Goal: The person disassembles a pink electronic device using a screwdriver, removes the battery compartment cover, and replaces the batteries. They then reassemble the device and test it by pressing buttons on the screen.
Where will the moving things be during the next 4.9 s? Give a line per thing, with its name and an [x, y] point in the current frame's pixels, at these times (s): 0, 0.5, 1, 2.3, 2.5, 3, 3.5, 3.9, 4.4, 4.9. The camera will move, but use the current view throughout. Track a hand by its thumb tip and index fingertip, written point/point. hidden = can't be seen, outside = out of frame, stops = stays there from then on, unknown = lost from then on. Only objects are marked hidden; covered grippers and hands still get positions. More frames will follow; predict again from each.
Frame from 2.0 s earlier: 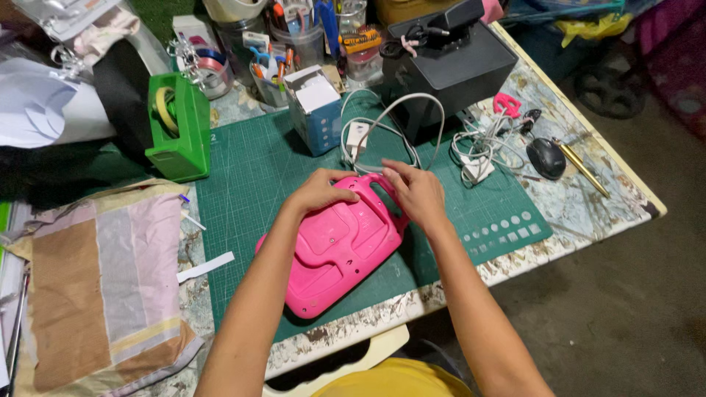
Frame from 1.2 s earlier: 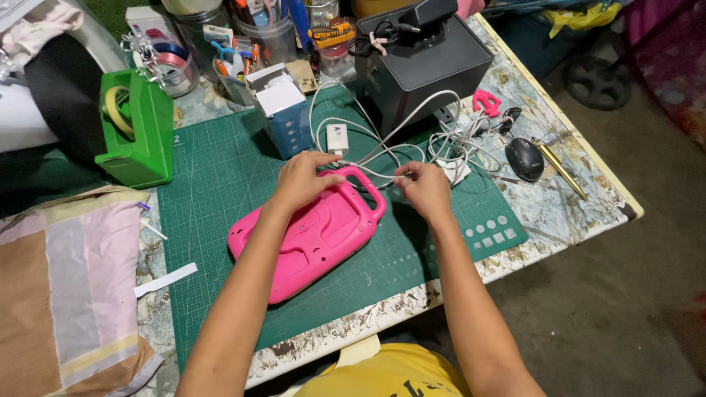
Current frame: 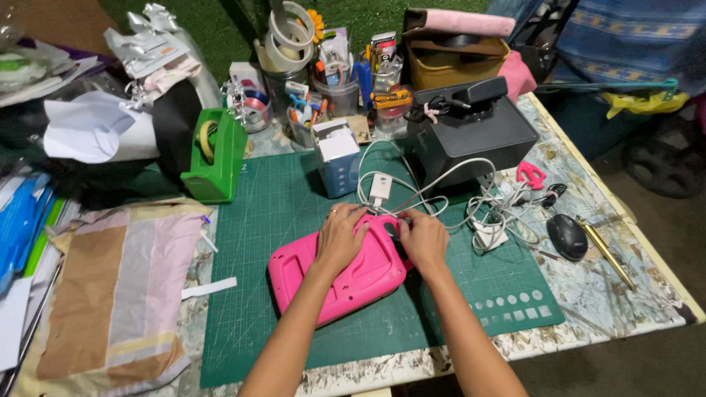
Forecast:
blue and white cardboard box: [338, 158] [338, 158] [338, 158] [269, 169] stops
orange screwdriver bit case: [390, 98] [390, 98] [390, 98] [390, 98] [390, 98] [390, 98] [395, 91] [352, 100] [339, 223] [351, 250]
left hand: [365, 226]/[363, 210] [326, 248]/[307, 229] [295, 257]/[304, 228] [284, 181]/[226, 136] [322, 177]/[269, 141] [356, 204]/[339, 172] [353, 207]/[341, 172] [352, 210]/[341, 176] [339, 241]/[338, 209] [343, 263]/[339, 236]
right hand: [400, 220]/[402, 216] [360, 231]/[359, 214] [404, 230]/[410, 204] [290, 189]/[292, 159] [322, 168]/[327, 143] [367, 132]/[376, 108] [382, 102]/[384, 90] [358, 111]/[353, 93] [342, 232]/[337, 207] [372, 268]/[376, 224]

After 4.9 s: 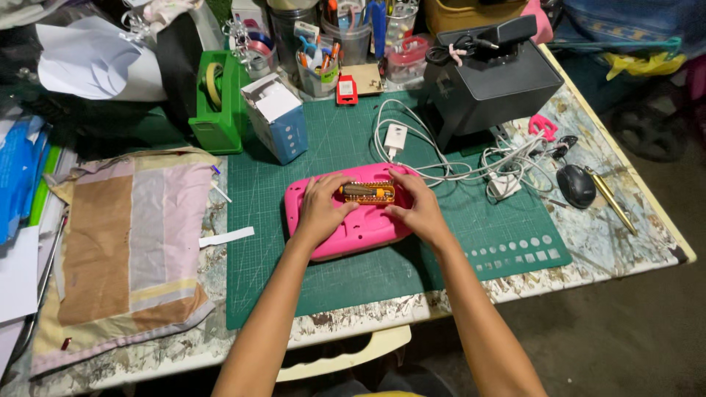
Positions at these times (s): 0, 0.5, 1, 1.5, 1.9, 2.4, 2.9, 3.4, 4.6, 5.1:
pink toy laptop: [353, 217] [360, 205] [382, 207] [380, 205] [380, 205] [377, 205] [371, 205] [354, 181] [377, 203] [373, 206]
orange screwdriver bit case: [367, 193] [287, 185] [290, 222] [290, 222] stops
orange and black screwdriver: [365, 192] [286, 185] [294, 220] [290, 219] [280, 188] [273, 200] [266, 222] stops
left hand: [356, 208]/[352, 181] [286, 204]/[269, 186] [292, 241]/[271, 215] [272, 237]/[277, 214] [251, 190]/[256, 189] [248, 202]/[252, 199] [250, 221]/[248, 216] [313, 197]/[282, 165] [404, 192]/[373, 159] [402, 192]/[372, 159]
right hand: [386, 212]/[390, 168] [399, 216]/[403, 172] [373, 199]/[373, 183] [322, 224]/[317, 211] [316, 230]/[313, 208] [369, 253]/[364, 214] [383, 247]/[389, 204] [370, 202]/[389, 178] [424, 198]/[405, 196] [420, 201]/[402, 199]

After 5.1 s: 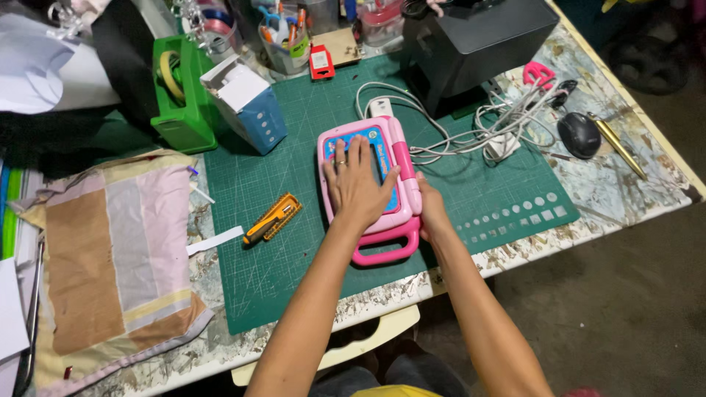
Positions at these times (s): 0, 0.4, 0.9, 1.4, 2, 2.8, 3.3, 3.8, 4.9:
pink toy laptop: [370, 187] [370, 185] [371, 186] [345, 153] [373, 194] [376, 199] stops
orange screwdriver bit case: [278, 216] [278, 216] [278, 216] [278, 216] [278, 216] [278, 216] [278, 216] [285, 203] [285, 209]
orange and black screwdriver: [266, 223] [266, 223] [266, 223] [266, 223] [266, 223] [273, 214] [273, 181] [373, 148] [370, 150]
left hand: [398, 169]/[361, 138] [399, 172]/[353, 133] [391, 176]/[359, 130] [274, 145]/[295, 136] [328, 208]/[308, 211] [270, 234]/[273, 209] [263, 199]/[264, 174] [293, 210]/[288, 194] [283, 190]/[283, 186]
right hand: [419, 174]/[400, 175] [419, 172]/[396, 175] [419, 171]/[396, 175] [357, 181]/[384, 161] [377, 249]/[383, 211] [308, 204]/[306, 199] [282, 205]/[276, 179] [372, 147]/[381, 123] [377, 145]/[372, 128]

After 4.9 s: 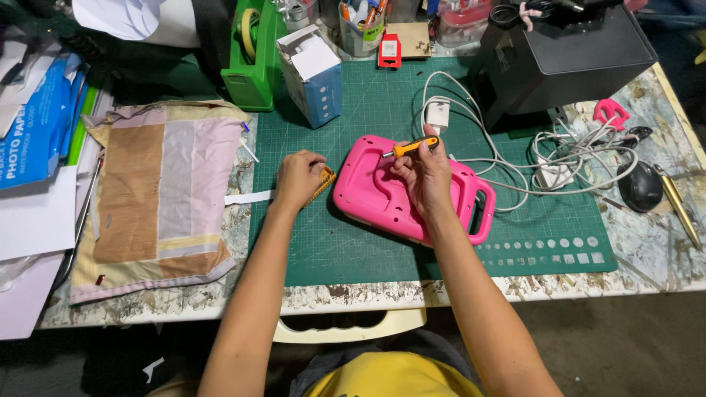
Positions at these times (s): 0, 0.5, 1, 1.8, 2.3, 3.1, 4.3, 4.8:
orange and black screwdriver: [414, 147] [414, 145] [413, 145] [415, 149] [426, 150] [441, 138] [412, 152] [422, 157]
left hand: [321, 165]/[322, 161] [312, 155]/[315, 149] [323, 161]/[320, 160] [358, 146]/[359, 148] [388, 143]/[391, 145] [396, 155]/[396, 151] [380, 170]/[387, 159] [355, 187]/[321, 174]
right hand: [426, 142]/[424, 126] [427, 141]/[425, 125] [425, 140]/[424, 122] [432, 147]/[423, 134] [446, 148]/[436, 138] [438, 138]/[451, 119] [401, 156]/[415, 137] [410, 157]/[427, 142]

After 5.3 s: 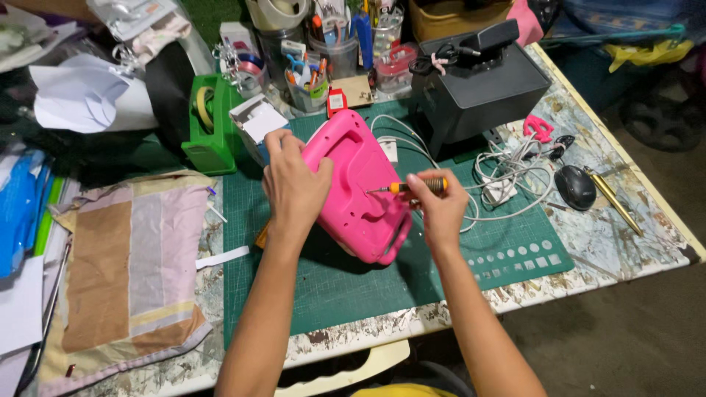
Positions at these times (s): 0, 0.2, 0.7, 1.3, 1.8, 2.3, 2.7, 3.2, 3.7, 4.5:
pink toy laptop: [353, 187] [358, 184] [354, 189] [339, 184] [330, 189] [333, 193] [328, 194] [333, 191] [338, 189] [340, 187]
orange and black screwdriver: [415, 186] [413, 189] [413, 186] [392, 186] [379, 180] [381, 183] [379, 183] [383, 179] [386, 179] [389, 178]
left hand: [321, 159]/[302, 149] [320, 155]/[313, 125] [337, 188]/[314, 125] [332, 162]/[331, 131] [325, 195]/[313, 152] [328, 193]/[319, 153] [318, 188]/[310, 154] [324, 186]/[320, 151] [327, 182]/[326, 150] [327, 179]/[328, 147]
right hand: [411, 177]/[417, 176] [414, 180]/[414, 181] [422, 174]/[413, 179] [392, 192]/[387, 183] [386, 175]/[386, 174] [388, 170]/[383, 165] [388, 191]/[386, 182] [394, 165]/[388, 156] [399, 158]/[388, 143] [408, 158]/[401, 144]

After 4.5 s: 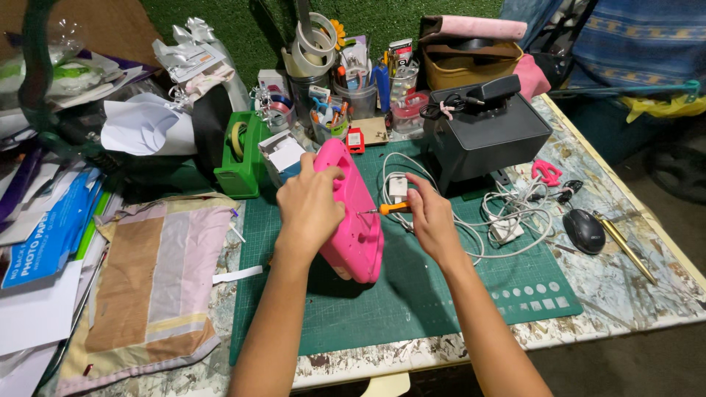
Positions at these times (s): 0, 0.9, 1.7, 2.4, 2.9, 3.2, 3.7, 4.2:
orange and black screwdriver: [394, 207] [396, 208] [397, 209] [405, 205] [406, 203] [404, 207] [412, 194] [380, 203]
right hand: [412, 190]/[407, 177] [410, 195]/[404, 191] [411, 196]/[405, 183] [418, 205]/[410, 193] [415, 202]/[417, 186] [414, 194]/[414, 186] [420, 196]/[428, 173] [360, 222]/[361, 210]

